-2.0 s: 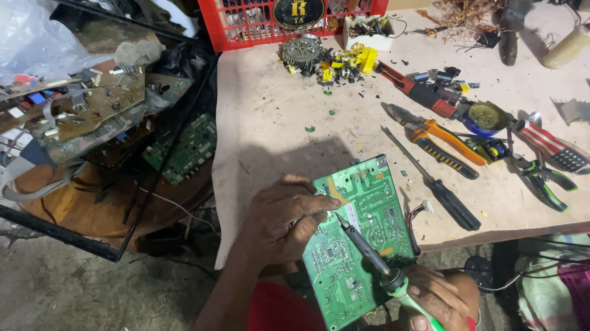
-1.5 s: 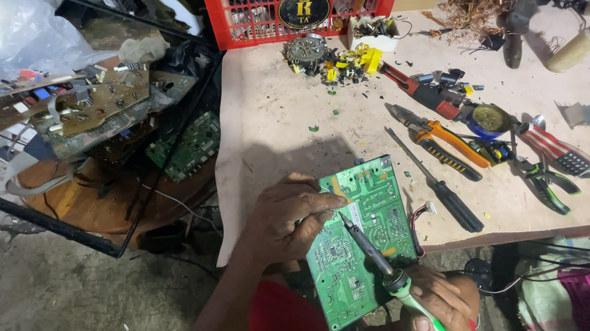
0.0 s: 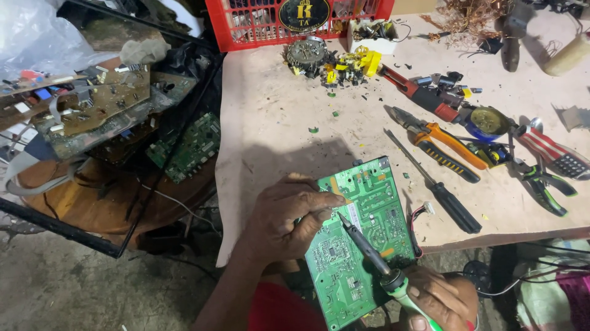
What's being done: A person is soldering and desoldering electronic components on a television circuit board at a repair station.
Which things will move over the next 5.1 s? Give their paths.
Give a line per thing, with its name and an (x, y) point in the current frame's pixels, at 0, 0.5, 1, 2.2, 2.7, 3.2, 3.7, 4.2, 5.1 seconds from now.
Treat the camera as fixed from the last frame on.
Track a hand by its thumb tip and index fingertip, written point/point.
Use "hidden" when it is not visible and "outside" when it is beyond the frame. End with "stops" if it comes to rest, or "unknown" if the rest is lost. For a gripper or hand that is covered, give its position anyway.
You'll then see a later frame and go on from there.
left hand: (329, 209)/(339, 201) (327, 209)/(339, 201) (326, 208)/(339, 201) (326, 209)/(339, 201) (329, 210)/(340, 205) (327, 211)/(338, 205) (327, 211)/(338, 202) (326, 210)/(339, 203) (267, 156)/(281, 144)
right hand: (417, 308)/(406, 284) (420, 310)/(410, 282) (415, 312)/(408, 285) (416, 315)/(408, 285) (414, 315)/(411, 288) (408, 320)/(406, 289) (410, 317)/(406, 286) (413, 310)/(402, 287) (413, 313)/(407, 288)

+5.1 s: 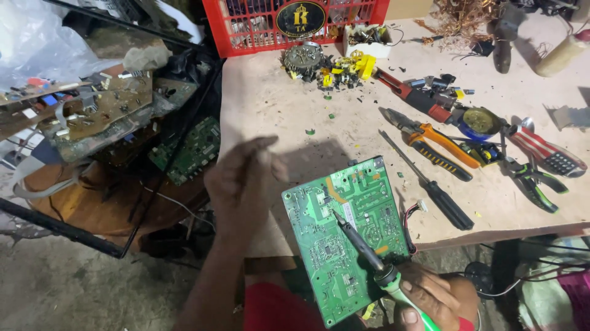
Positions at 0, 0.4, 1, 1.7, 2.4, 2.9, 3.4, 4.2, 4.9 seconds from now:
green-handled soldering iron: (385, 274) (386, 274) (386, 278) (380, 280) (377, 281) (374, 284) (369, 290) (358, 300) (356, 300)
left hand: (266, 154)/(280, 143) (305, 177)/(315, 139) (315, 198)/(297, 195) (308, 197)/(303, 192) (308, 203)/(291, 196) (303, 197)/(274, 203) (301, 199)/(274, 206) (297, 200)/(276, 204) (296, 201)/(291, 192)
right hand: (408, 306)/(403, 282) (409, 309)/(402, 284) (410, 312)/(404, 285) (398, 314)/(394, 291) (395, 313)/(393, 290) (386, 318)/(386, 297) (372, 319)/(374, 305) (359, 311)/(365, 315) (351, 317)/(366, 318)

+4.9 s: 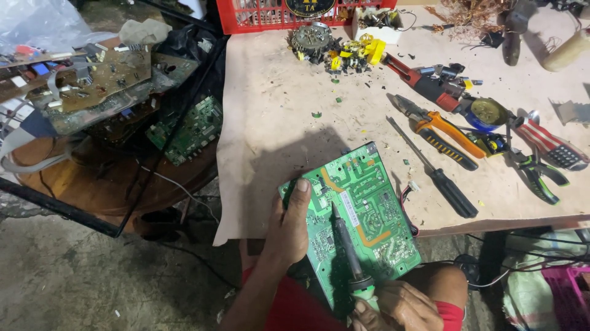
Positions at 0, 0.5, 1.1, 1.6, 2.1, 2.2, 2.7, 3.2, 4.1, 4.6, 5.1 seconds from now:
green and tan TV circuit board: (350, 226) (351, 226) (351, 228) (351, 226) (352, 225) (352, 225) (352, 225) (350, 226) (351, 217) (373, 179) (367, 176)
green-handled soldering iron: (360, 283) (360, 282) (363, 282) (371, 276) (381, 273) (378, 275) (385, 271) (371, 277) (381, 273) (389, 218) (529, 257)
left hand: (304, 182)/(296, 175) (306, 179)/(296, 175) (307, 183)/(298, 176) (304, 182)/(293, 179) (305, 183)/(300, 161) (304, 183)/(298, 162) (305, 182)/(300, 161) (307, 182)/(300, 164) (317, 187)/(323, 166) (344, 117)/(338, 115) (330, 116)/(327, 111)
right hand: (355, 299)/(370, 301) (354, 302)/(367, 298) (355, 316)/(358, 299) (380, 308)/(382, 288) (390, 304)/(392, 285) (384, 300)/(386, 288) (397, 295)/(400, 282) (367, 302)/(370, 295) (380, 302)/(382, 284) (384, 259)/(395, 232) (522, 277)/(471, 256)

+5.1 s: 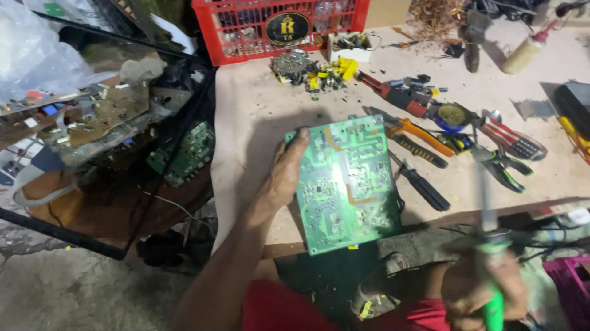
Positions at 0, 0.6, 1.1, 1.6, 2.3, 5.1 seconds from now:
green and tan TV circuit board: (344, 182) (336, 172) (256, 103) (305, 134) (328, 199) (352, 174)
green-handled soldering iron: (491, 241) (504, 160) (481, 182) (471, 179) (464, 179) (458, 175)
left hand: (304, 133)/(305, 128) (282, 128)/(292, 124) (133, 96)/(170, 73) (294, 165)/(290, 146) (311, 254)/(299, 190) (282, 197)/(289, 173)
right hand: (488, 260)/(444, 246) (462, 201)/(496, 171) (444, 226)/(474, 194) (449, 215)/(465, 187) (444, 217)/(458, 190) (445, 209)/(455, 184)

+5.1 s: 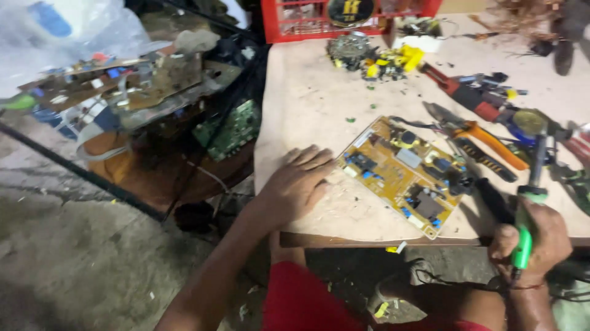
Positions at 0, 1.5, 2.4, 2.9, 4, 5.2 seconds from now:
green and tan TV circuit board: (407, 175) (418, 181) (385, 110) (376, 111) (372, 115) (370, 116)
left hand: (327, 188)/(338, 164) (386, 137)/(388, 147) (329, 96)/(342, 99) (328, 103)/(327, 121) (331, 121)/(340, 106) (328, 123)/(338, 109)

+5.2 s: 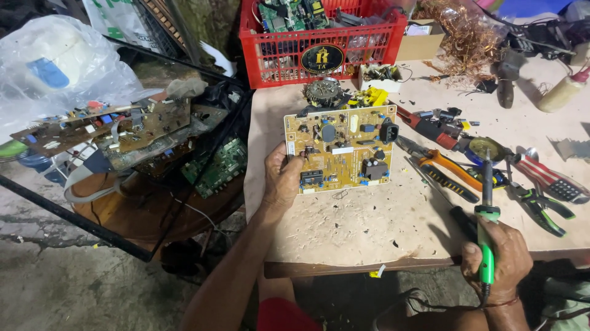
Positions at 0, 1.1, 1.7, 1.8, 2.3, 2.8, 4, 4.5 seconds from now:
green and tan TV circuit board: (339, 150) (338, 150) (338, 150) (338, 150) (333, 155) (348, 155) (360, 164) (363, 168)
left hand: (302, 157)/(309, 145) (302, 154)/(307, 148) (302, 153)/(308, 149) (302, 153)/(308, 146) (300, 149)/(301, 152) (305, 152)/(314, 160) (352, 184)/(332, 138) (336, 167)/(345, 151)

